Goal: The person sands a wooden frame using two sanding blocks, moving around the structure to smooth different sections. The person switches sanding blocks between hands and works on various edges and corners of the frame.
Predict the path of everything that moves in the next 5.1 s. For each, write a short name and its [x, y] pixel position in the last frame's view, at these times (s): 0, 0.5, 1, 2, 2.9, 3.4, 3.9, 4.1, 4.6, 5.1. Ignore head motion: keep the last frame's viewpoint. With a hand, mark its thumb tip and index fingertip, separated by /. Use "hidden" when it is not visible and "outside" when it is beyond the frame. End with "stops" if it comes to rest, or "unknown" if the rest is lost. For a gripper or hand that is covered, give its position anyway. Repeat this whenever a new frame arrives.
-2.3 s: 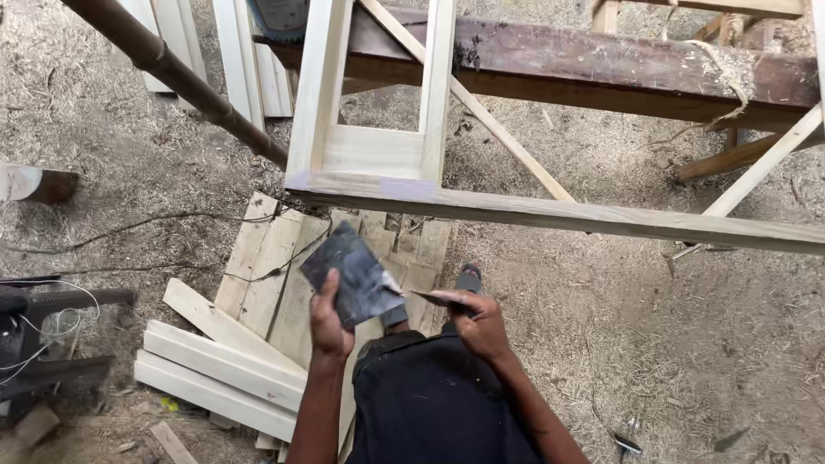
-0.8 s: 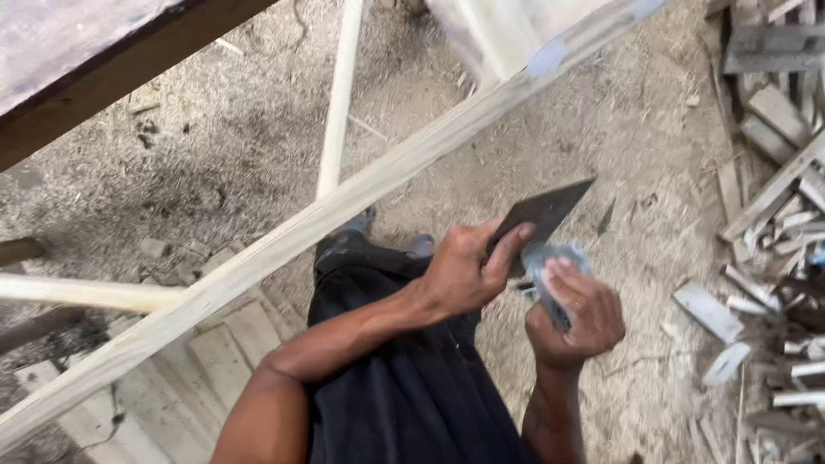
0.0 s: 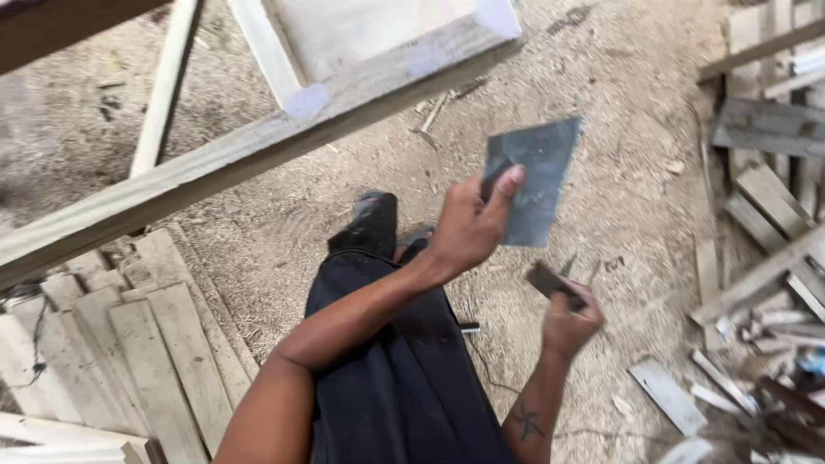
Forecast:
large grey metal scraper plate: [530, 180] [668, 134] outside outside outside outside outside outside hidden hidden
small grey metal scraper plate: [554, 285] [641, 234] [671, 96] outside outside outside hidden hidden hidden hidden
left hand: [515, 175]/[517, 202] [661, 116]/[640, 160] outside outside outside outside outside outside unknown
right hand: [561, 289]/[562, 278] [634, 204]/[629, 202] [668, 71]/[664, 70] outside outside outside unknown

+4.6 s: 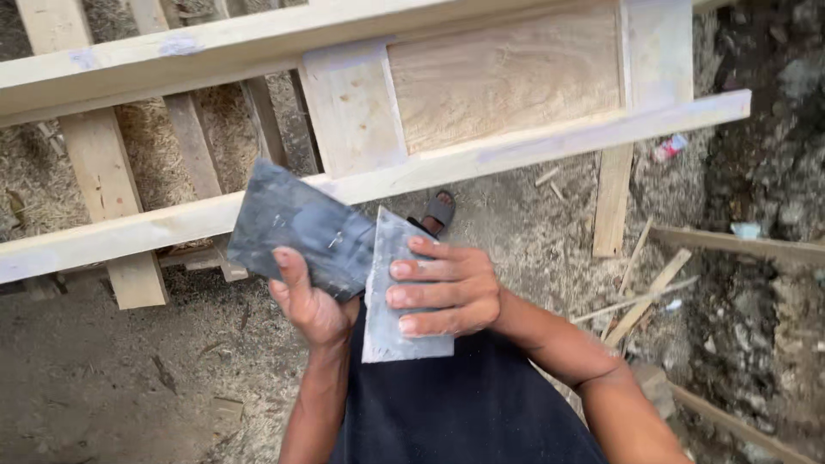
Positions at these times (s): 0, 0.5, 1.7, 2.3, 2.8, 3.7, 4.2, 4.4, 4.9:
large grey metal scraper plate: [303, 232] [197, 276] [182, 229] [197, 217] [207, 238] [225, 229] [210, 220] [181, 210] [178, 198]
small grey metal scraper plate: [405, 289] [298, 281] [266, 225] [294, 161] [320, 90] [323, 81] [322, 79] [318, 79] [326, 77]
left hand: [281, 256]/[299, 223] [176, 304]/[191, 263] [185, 245]/[218, 246] [192, 236]/[220, 237] [205, 241]/[206, 236] [214, 236]/[231, 218] [203, 235]/[210, 215] [180, 228]/[176, 212] [179, 225]/[170, 213]
right hand: [414, 317]/[404, 318] [312, 321]/[290, 308] [290, 240]/[264, 258] [308, 181]/[293, 192] [344, 100]/[312, 115] [333, 65]/[324, 101] [326, 54]/[323, 88] [321, 52]/[319, 93] [333, 63]/[327, 95]

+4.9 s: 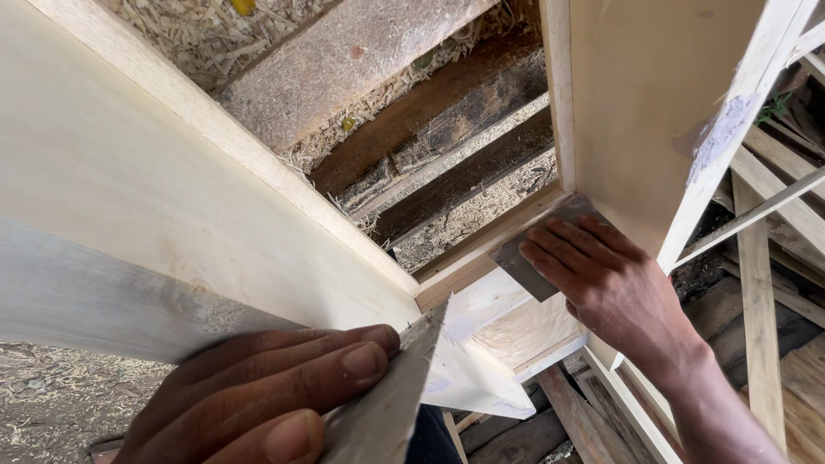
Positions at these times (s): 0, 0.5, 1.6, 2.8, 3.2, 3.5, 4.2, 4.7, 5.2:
large grey metal scraper plate: [391, 391] [387, 379] [219, 352] [374, 293] [484, 390] [512, 434] [237, 258] [268, 288] [258, 322]
small grey metal scraper plate: [552, 247] [542, 236] [544, 249] [713, 431] outside outside [553, 292] [539, 245] [554, 288]
left hand: [299, 439]/[315, 383] [315, 422]/[332, 360] [236, 410]/[135, 395] [337, 373]/[349, 383] [431, 456]/[431, 463] outside [197, 340]/[263, 340] [237, 381]/[298, 370] [237, 417]/[297, 376]
right hand: [576, 266]/[526, 251] [585, 256]/[522, 246] [572, 263]/[525, 251] [683, 422]/[745, 450] outside outside [561, 311]/[532, 297] [569, 257]/[523, 245] [614, 283]/[563, 275]

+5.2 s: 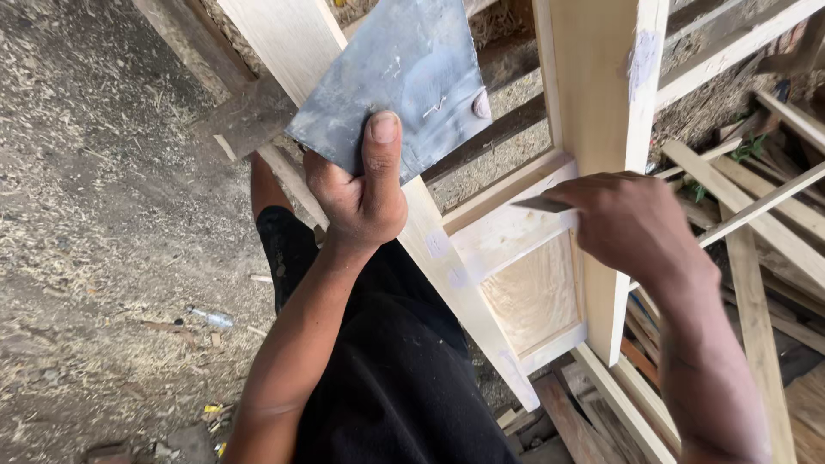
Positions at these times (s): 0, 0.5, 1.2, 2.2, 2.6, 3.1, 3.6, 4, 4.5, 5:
large grey metal scraper plate: [393, 84] [278, 117] [393, 89] [357, 101] [349, 107] [351, 106] [347, 101] [343, 107] [347, 107] [353, 103]
small grey metal scraper plate: [547, 202] [565, 257] [582, 179] [462, 224] [453, 221] [465, 233] [472, 231] [463, 219] [469, 233] [458, 220]
left hand: [383, 122]/[394, 152] [288, 183]/[272, 168] [378, 110]/[382, 146] [341, 112]/[350, 160] [346, 117]/[357, 148] [350, 121]/[358, 152] [350, 117]/[355, 167] [338, 115]/[342, 162] [349, 114]/[354, 156] [354, 115]/[360, 160]
right hand: [590, 191]/[554, 193] [580, 269]/[566, 246] [558, 190]/[547, 191] [500, 210]/[462, 218] [482, 209]/[447, 221] [483, 234]/[455, 238] [489, 240]/[457, 243] [486, 209]/[457, 222] [483, 233]/[456, 244] [481, 213]/[455, 222]

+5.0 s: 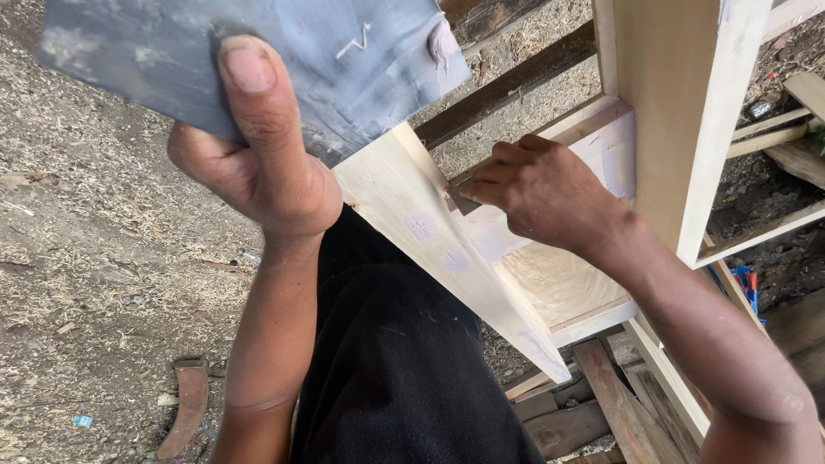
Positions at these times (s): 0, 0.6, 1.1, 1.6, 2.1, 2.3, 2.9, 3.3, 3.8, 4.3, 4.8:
large grey metal scraper plate: [264, 54] [266, 59] [286, 20] [445, 239] [509, 456] [476, 460] outside outside outside outside outside
small grey metal scraper plate: [472, 189] [473, 204] [545, 235] [609, 460] outside outside [612, 362] outside outside outside outside
left hand: [254, 74]/[297, 131] [248, 68]/[292, 119] [247, 59]/[296, 117] [386, 267]/[432, 219] outside/[469, 452] outside/[421, 459] outside outside outside outside outside
right hand: [500, 182]/[469, 191] [532, 176]/[482, 201] [597, 237]/[536, 234] outside outside outside [608, 370]/[636, 374] outside outside outside outside

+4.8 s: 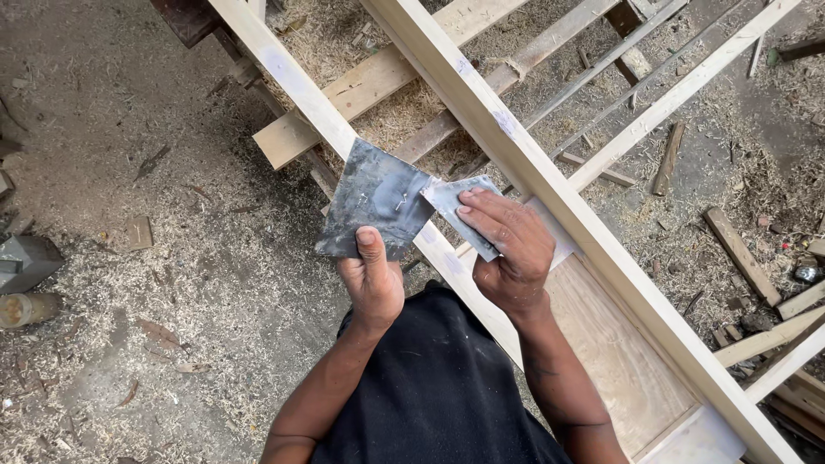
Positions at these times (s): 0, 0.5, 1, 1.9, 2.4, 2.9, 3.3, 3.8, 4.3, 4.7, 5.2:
large grey metal scraper plate: [374, 202] [381, 208] [280, 212] outside outside outside outside outside outside outside outside
small grey metal scraper plate: [467, 214] [473, 210] [359, 212] outside outside outside outside outside outside outside outside
left hand: [366, 232]/[388, 248] [372, 236]/[385, 267] [273, 237]/[304, 261] outside outside outside outside outside outside outside outside
right hand: [475, 221]/[464, 209] [481, 210]/[471, 198] [387, 226]/[353, 210] [27, 160]/outside [19, 58]/outside outside outside outside outside outside outside

